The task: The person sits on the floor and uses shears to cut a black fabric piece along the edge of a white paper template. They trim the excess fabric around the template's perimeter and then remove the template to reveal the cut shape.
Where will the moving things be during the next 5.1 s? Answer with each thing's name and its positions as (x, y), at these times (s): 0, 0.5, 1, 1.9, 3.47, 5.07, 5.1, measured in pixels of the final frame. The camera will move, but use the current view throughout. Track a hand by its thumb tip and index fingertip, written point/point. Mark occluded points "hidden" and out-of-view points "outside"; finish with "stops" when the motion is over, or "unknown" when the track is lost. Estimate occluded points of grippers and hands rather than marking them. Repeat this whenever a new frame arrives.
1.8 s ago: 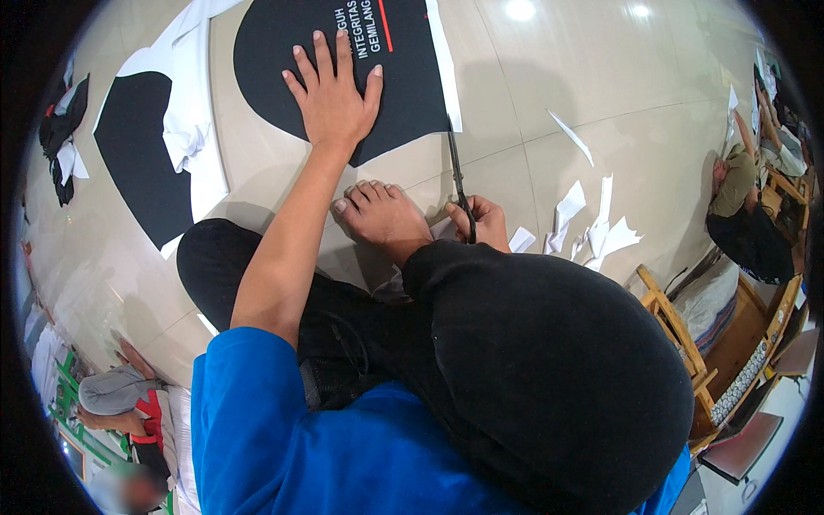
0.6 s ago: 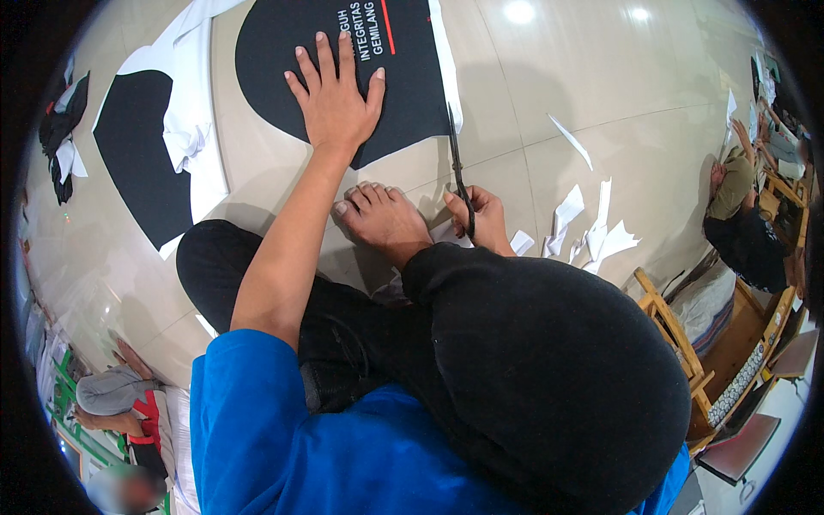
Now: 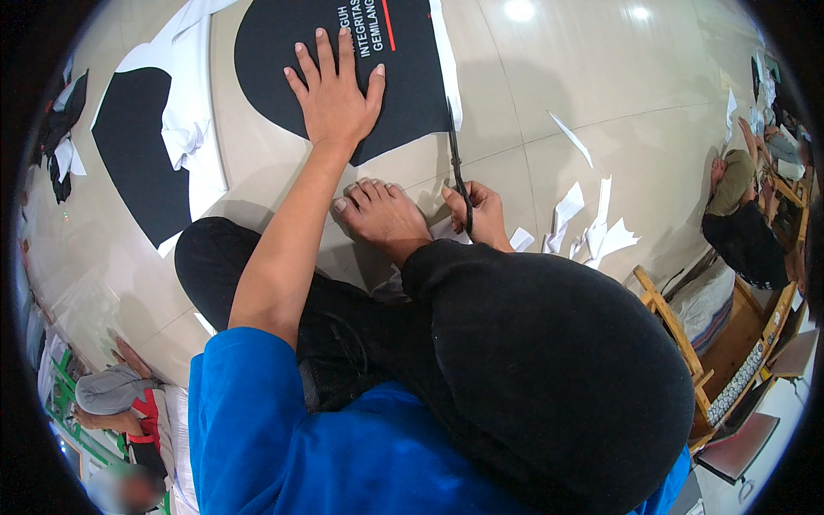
black shears: (457, 169) (457, 169) (457, 155) (458, 156) (456, 132) (452, 115) (452, 115)
right hand: (443, 191)/(454, 204) (445, 194)/(456, 207) (445, 180)/(455, 194) (445, 182)/(455, 196) (443, 155)/(454, 170) (438, 134)/(449, 150) (437, 133)/(449, 150)

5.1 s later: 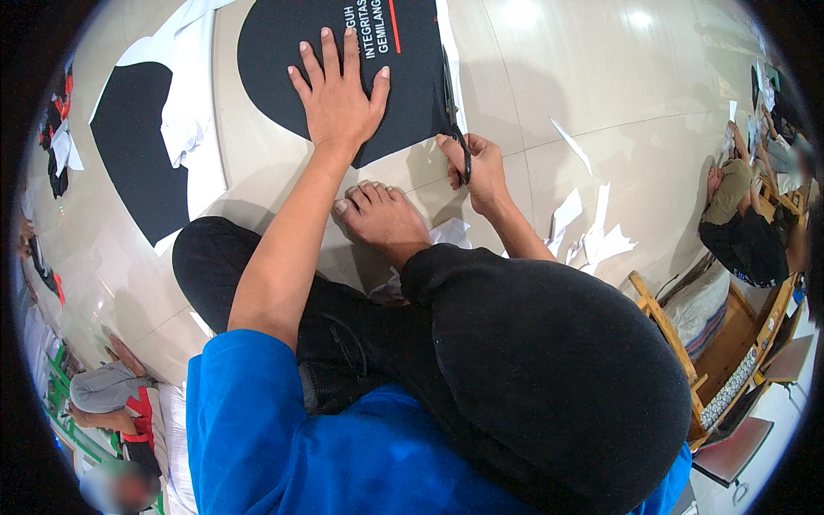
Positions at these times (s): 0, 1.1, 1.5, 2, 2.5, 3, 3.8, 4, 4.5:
black shears: (453, 118) (451, 107) (449, 96) (448, 96) (447, 82) (447, 76) (445, 70) (444, 64) (443, 63)
right hand: (438, 137)/(450, 154) (434, 129)/(450, 144) (434, 116)/(449, 133) (432, 117)/(447, 134) (432, 103)/(447, 121) (432, 97)/(448, 117) (430, 89)/(447, 110) (429, 81)/(446, 103) (428, 81)/(444, 102)

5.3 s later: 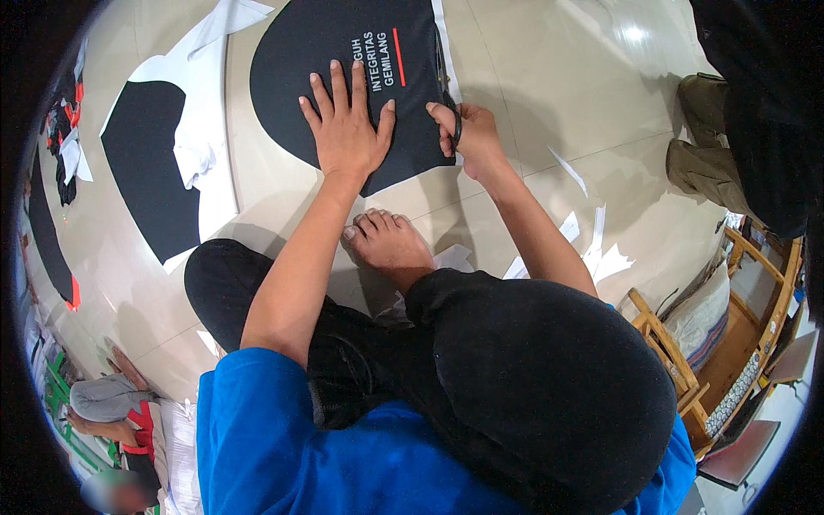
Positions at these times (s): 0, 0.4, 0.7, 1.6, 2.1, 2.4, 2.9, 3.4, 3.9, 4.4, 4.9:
black shears: (444, 89) (443, 74) (443, 78) (442, 63) (441, 55) (439, 47) (438, 47) (437, 35) (438, 27) (436, 28) (440, 47)
right hand: (429, 103)/(445, 124) (427, 87)/(446, 110) (425, 92)/(443, 112) (424, 78)/(440, 98) (424, 68)/(441, 91) (423, 62)/(439, 85) (421, 59)/(435, 82) (421, 47)/(435, 68) (422, 37)/(434, 57) (422, 41)/(434, 60) (423, 62)/(437, 83)

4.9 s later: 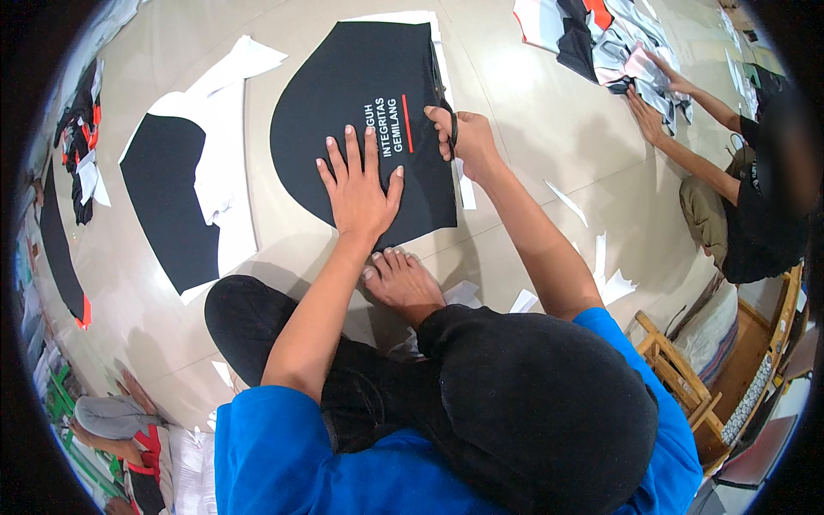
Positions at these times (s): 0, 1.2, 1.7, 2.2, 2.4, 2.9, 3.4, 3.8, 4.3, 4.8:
black shears: (442, 94) (442, 88) (442, 88) (441, 89) (441, 89) (443, 89) (441, 83) (442, 85) (441, 75) (441, 74)
left hand: (396, 169)/(368, 130) (362, 105)/(324, 75) (363, 105)/(325, 75) unknown
right hand: (427, 109)/(441, 128) (427, 102)/(441, 121) (427, 101)/(440, 117) (427, 103)/(440, 120) (426, 105)/(440, 120) (429, 105)/(441, 122) (426, 99)/(441, 113) (428, 100)/(440, 116) (426, 88)/(439, 106) (426, 90)/(440, 104)

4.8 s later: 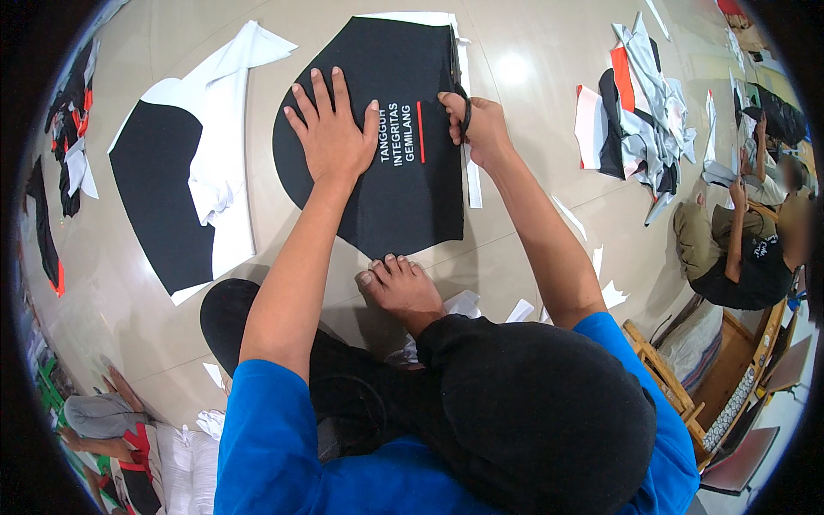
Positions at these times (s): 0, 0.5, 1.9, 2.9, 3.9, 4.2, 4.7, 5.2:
black shears: (457, 80) (457, 75) (457, 62) (507, 184) (516, 261) (513, 256) (502, 264) (487, 283)
black fabric piece with printed text: (377, 130) (377, 130) (377, 130) (372, 132) (394, 131) (393, 137) (354, 186) (344, 190)
long white fabric strip: (467, 89) (467, 89) (467, 89) (524, 156) (553, 271) stops
right hand: (440, 95)/(453, 110) (442, 90)/(452, 109) (441, 75)/(453, 93) (494, 211)/(507, 223) (424, 275)/(437, 270) (474, 277)/(483, 275) (380, 279)/(378, 266) (375, 283)/(373, 267)

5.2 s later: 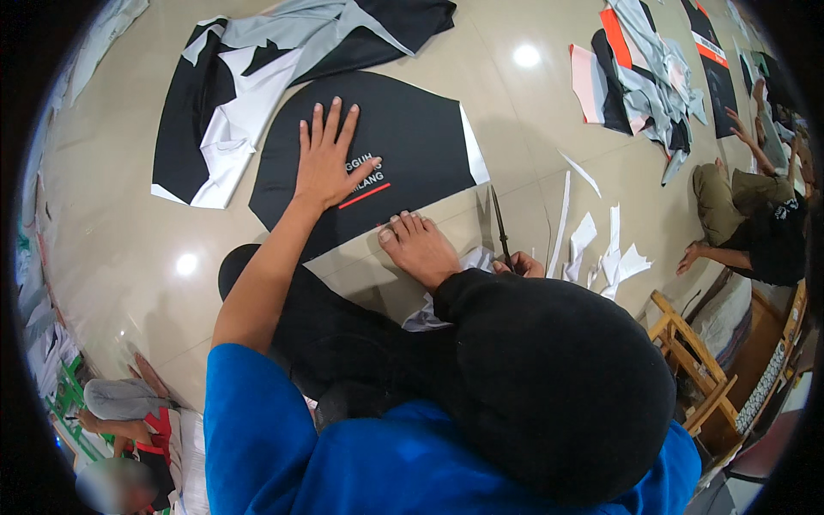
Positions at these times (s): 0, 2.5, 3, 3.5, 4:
black shears: (503, 239) hidden hidden (491, 214) (483, 213)

